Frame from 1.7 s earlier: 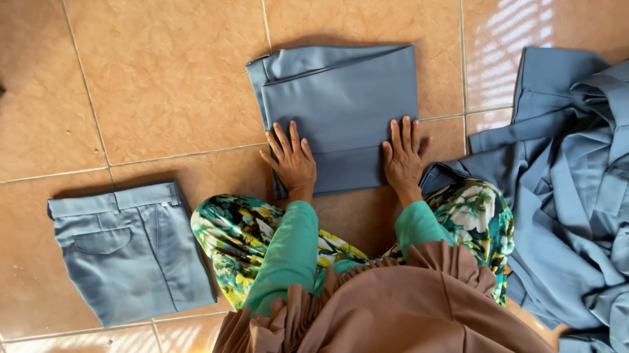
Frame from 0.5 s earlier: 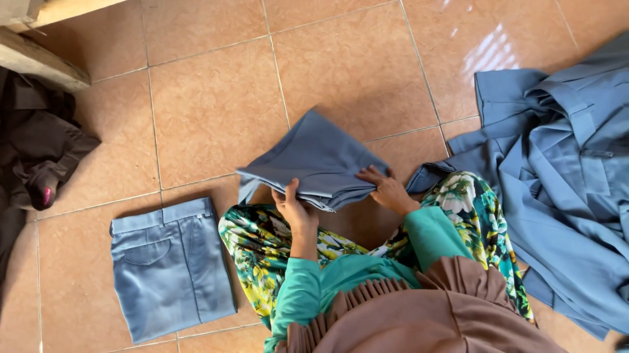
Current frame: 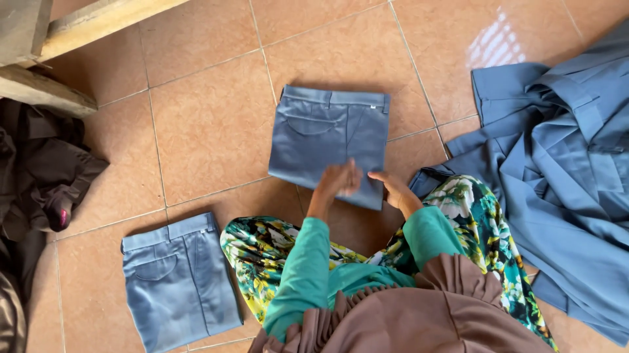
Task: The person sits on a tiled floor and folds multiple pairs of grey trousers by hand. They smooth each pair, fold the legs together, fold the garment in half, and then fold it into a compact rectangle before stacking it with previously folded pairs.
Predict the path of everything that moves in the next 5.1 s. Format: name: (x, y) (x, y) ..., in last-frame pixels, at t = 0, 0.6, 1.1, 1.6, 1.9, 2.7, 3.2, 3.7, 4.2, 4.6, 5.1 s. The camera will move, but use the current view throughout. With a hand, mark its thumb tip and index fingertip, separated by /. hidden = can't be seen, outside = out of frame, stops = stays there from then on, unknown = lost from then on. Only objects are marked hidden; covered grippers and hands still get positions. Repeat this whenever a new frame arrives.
grey-blue trousers: (329, 145) (336, 143) (333, 141) (335, 137) (335, 137) (336, 137) (347, 143) (348, 141) (275, 137) (155, 220) (174, 278)
left hand: (355, 161)/(360, 177) (307, 182)/(292, 189) (358, 184)/(355, 166) (313, 153)/(297, 139) (336, 139)/(329, 121) (302, 120)/(288, 108) (313, 157)/(290, 158) (315, 151)/(307, 155) (246, 144)/(241, 146) (126, 232)/(119, 236) (153, 294)/(150, 305)
right hand: (360, 173)/(375, 172) (380, 172)/(388, 160) (358, 169)/(361, 152) (374, 147)/(390, 129) (356, 136)/(367, 115) (357, 111)/(366, 92) (387, 134)/(405, 119) (385, 131)/(398, 127) (320, 118)/(328, 113) (197, 190)/(202, 178) (214, 255)/(230, 231)

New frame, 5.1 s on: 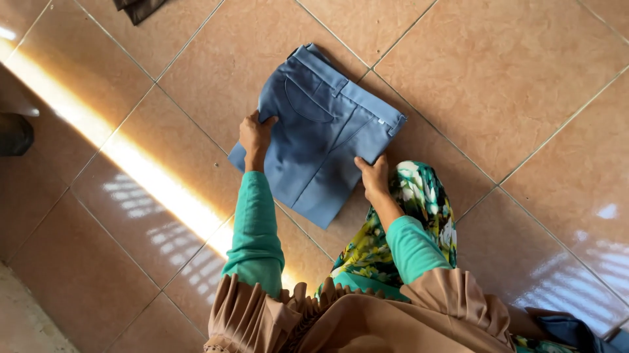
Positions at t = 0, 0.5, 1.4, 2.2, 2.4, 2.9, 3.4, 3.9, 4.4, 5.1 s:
left hand: (279, 118)/(265, 121) (286, 114)/(258, 94) (341, 147)/(324, 131) (407, 137)/(396, 113) (419, 136)/(410, 110) (524, 203)/(529, 176) outside outside outside outside
right hand: (353, 155)/(378, 150) (365, 146)/(396, 121) (346, 146)/(359, 121) (411, 137)/(439, 116) (428, 139)/(458, 120) (527, 205)/(566, 205) outside outside outside outside

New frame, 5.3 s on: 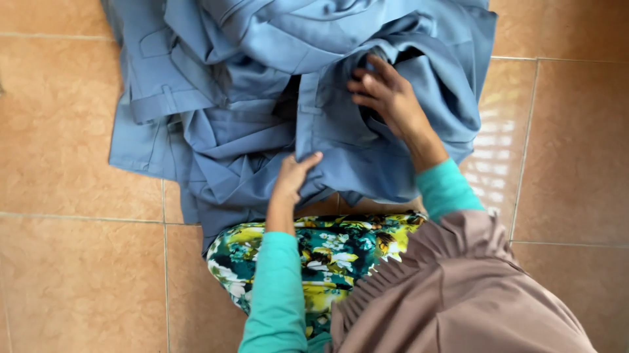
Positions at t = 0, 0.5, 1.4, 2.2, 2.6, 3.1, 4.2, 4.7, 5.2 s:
grey-blue trousers: (393, 123) (407, 107) (360, 148) (311, 167) (294, 170) (288, 180) (268, 184) (209, 200) (145, 295)
left hand: (322, 155)/(320, 154) (308, 156)/(316, 149) (215, 190)/(250, 163) (198, 199)/(215, 180) (175, 214)/(197, 184) (229, 205)/(216, 198) (169, 187)/(183, 179) (131, 280)/(142, 270) outside
right hand: (365, 80)/(370, 58) (392, 114)/(392, 108) (353, 103)/(356, 113) (262, 203)/(240, 197) (304, 186)/(299, 193) (267, 214)/(259, 211) (241, 215)/(226, 186) (182, 249)/(160, 241) (169, 335)/(142, 345)

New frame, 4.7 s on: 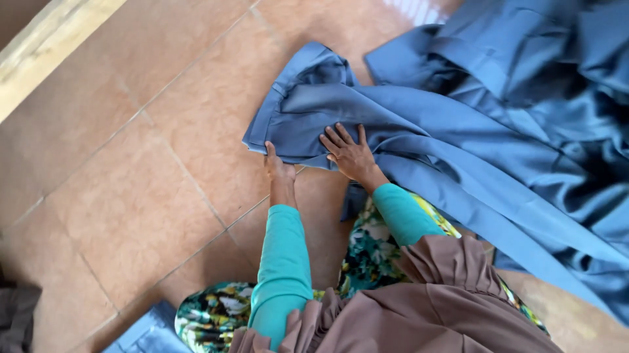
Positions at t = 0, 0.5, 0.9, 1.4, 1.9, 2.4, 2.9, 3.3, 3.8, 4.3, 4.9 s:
grey-blue trousers: (423, 147) (323, 153) (273, 178) (262, 197) (278, 200) (266, 179) (192, 193) (188, 204) (180, 211) (196, 209) (199, 207)
left hand: (266, 139)/(269, 139) (194, 216)/(202, 212) (145, 272)/(163, 272) (251, 244)/(239, 230) (268, 263)/(264, 262) (241, 234)/(241, 233) (163, 262)/(155, 262) (256, 211)/(248, 202) (197, 209)/(194, 207) (247, 237)/(241, 226) (246, 234)/(242, 227)
right hand: (327, 155)/(320, 135) (246, 200)/(228, 188) (207, 259)/(191, 247) (270, 206)/(255, 211) (301, 255)/(294, 245) (306, 193)/(301, 191) (231, 203)/(226, 207) (252, 219)/(252, 210) (306, 121)/(296, 120) (359, 140)/(348, 135) (359, 128)/(371, 123)

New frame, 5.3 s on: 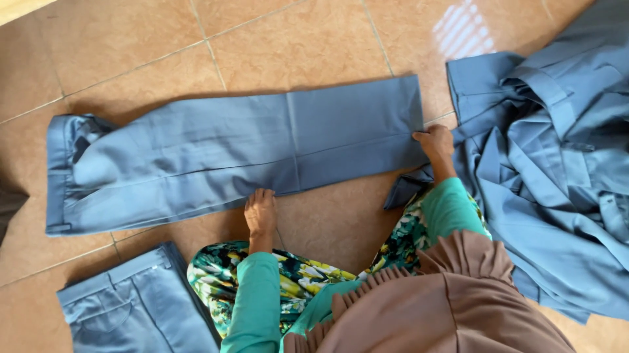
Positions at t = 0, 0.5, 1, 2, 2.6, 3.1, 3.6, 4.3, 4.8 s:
grey-blue trousers: (238, 155) (237, 158) (242, 155) (240, 155) (255, 147) (283, 158) (254, 166) (255, 161) (259, 161)
left hand: (271, 198)/(272, 196) (340, 140)/(337, 120) (344, 115)/(336, 95) (305, 161)/(289, 146) (319, 165)/(308, 149) (372, 160)/(365, 151) (292, 150)/(311, 148) (307, 160)/(290, 143) (329, 152)/(317, 133)
right hand: (415, 133)/(425, 135) (338, 131)/(342, 113) (351, 107)/(359, 87) (412, 128)/(427, 107) (438, 119)/(452, 115) (465, 101)/(469, 69) (304, 148)/(310, 124) (332, 151)/(330, 137) (349, 129)/(358, 108)

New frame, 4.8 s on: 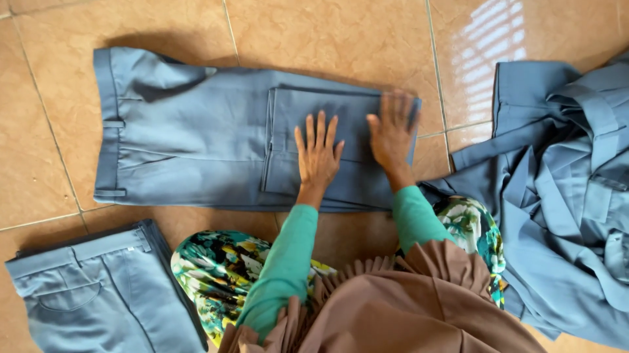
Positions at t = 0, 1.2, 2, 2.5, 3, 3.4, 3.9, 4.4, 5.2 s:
grey-blue trousers: (260, 137) (263, 135) (335, 144) (323, 146) (322, 148) (321, 149) (320, 150) (324, 152) (326, 148)
left hand: (343, 140)/(335, 116) (287, 180)/(276, 161) (348, 163)/(359, 144) (279, 159)/(267, 147) (266, 177)/(248, 168) (277, 181)/(252, 162) (263, 165)/(237, 156) (268, 115)/(259, 97) (271, 80)/(266, 82)
right hand: (370, 116)/(386, 93) (399, 155)/(412, 143) (378, 151)/(391, 127) (354, 153)/(353, 139) (381, 148)/(393, 132) (389, 140)/(408, 121) (391, 150)/(405, 130) (368, 93)/(373, 77) (344, 75)/(348, 74)

